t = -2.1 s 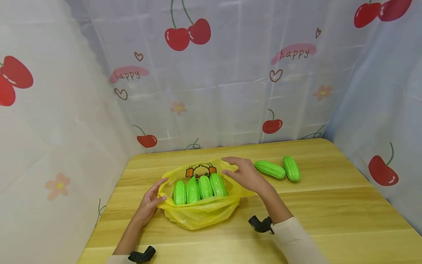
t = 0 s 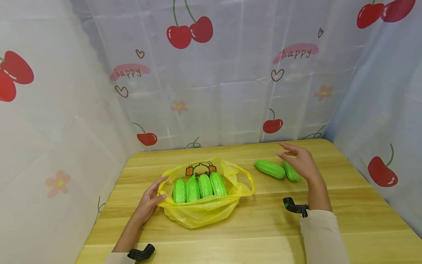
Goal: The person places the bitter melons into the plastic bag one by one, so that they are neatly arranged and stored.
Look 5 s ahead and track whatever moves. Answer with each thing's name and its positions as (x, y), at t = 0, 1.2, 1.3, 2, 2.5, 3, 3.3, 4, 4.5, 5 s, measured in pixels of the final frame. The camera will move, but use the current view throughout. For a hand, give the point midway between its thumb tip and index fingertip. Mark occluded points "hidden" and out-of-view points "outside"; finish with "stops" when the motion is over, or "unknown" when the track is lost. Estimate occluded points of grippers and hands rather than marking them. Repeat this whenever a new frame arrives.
green bitter melon: (291, 171) (291, 171) (291, 171) (291, 171) (291, 169) (291, 169) (291, 169) (287, 164) (284, 160) (281, 158)
right hand: (281, 148) (292, 154) (292, 154) (291, 161) (290, 164) (290, 165) (291, 165) (288, 160) (286, 157) (282, 154)

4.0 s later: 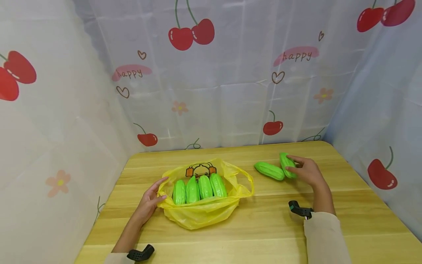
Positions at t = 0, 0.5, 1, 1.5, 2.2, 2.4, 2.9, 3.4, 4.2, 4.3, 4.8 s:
green bitter melon: (288, 166) (285, 162) (282, 160) (275, 157) (266, 156) (264, 156) (256, 156) (246, 157) (231, 164) (230, 165) (221, 171)
right hand: (288, 161) (286, 158) (282, 156) (275, 154) (266, 153) (264, 153) (256, 154) (247, 156) (232, 162) (230, 163) (221, 170)

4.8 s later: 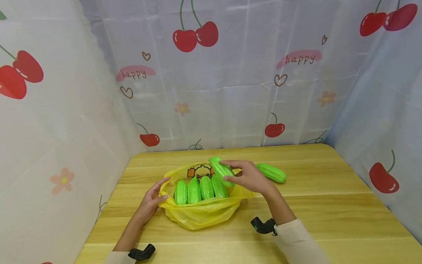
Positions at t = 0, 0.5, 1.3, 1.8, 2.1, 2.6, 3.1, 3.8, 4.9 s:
green bitter melon: (223, 172) (213, 180) (204, 185) (196, 186) (191, 188) (189, 188) stops
right hand: (223, 171) (213, 179) (202, 184) (193, 183) (189, 185) (186, 184) (185, 185) (187, 182) (183, 187)

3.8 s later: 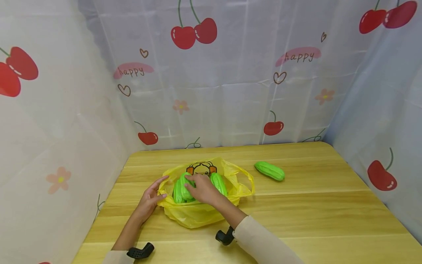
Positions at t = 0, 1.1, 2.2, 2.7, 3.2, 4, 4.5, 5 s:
right hand: (186, 180) (182, 185) (197, 180) (208, 175) (213, 173) (227, 164) (239, 158) (249, 155)

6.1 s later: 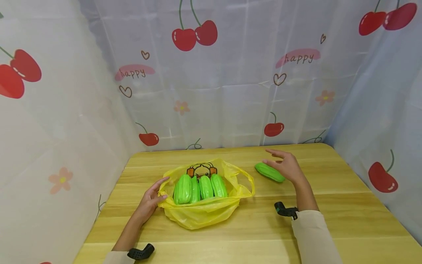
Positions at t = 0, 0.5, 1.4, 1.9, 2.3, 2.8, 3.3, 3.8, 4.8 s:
green bitter melon: (270, 172) (270, 172) (270, 171) (269, 172) (270, 173) (269, 171) (270, 169) (268, 164) (262, 161)
right hand: (266, 155) (268, 160) (267, 168) (268, 168) (268, 166) (268, 165) (267, 163) (266, 159) (260, 156)

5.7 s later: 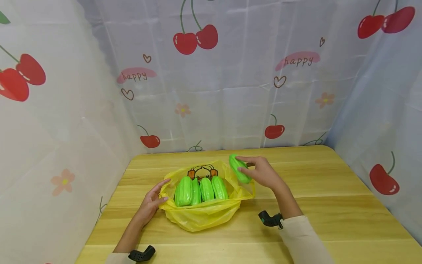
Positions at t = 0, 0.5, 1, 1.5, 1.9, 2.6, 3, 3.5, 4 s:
green bitter melon: (240, 169) (233, 173) (227, 174) (222, 177) (217, 182) (207, 185) (205, 185) (203, 185) (200, 187)
right hand: (238, 163) (230, 168) (225, 169) (220, 172) (214, 176) (204, 179) (201, 180) (199, 181) (199, 182)

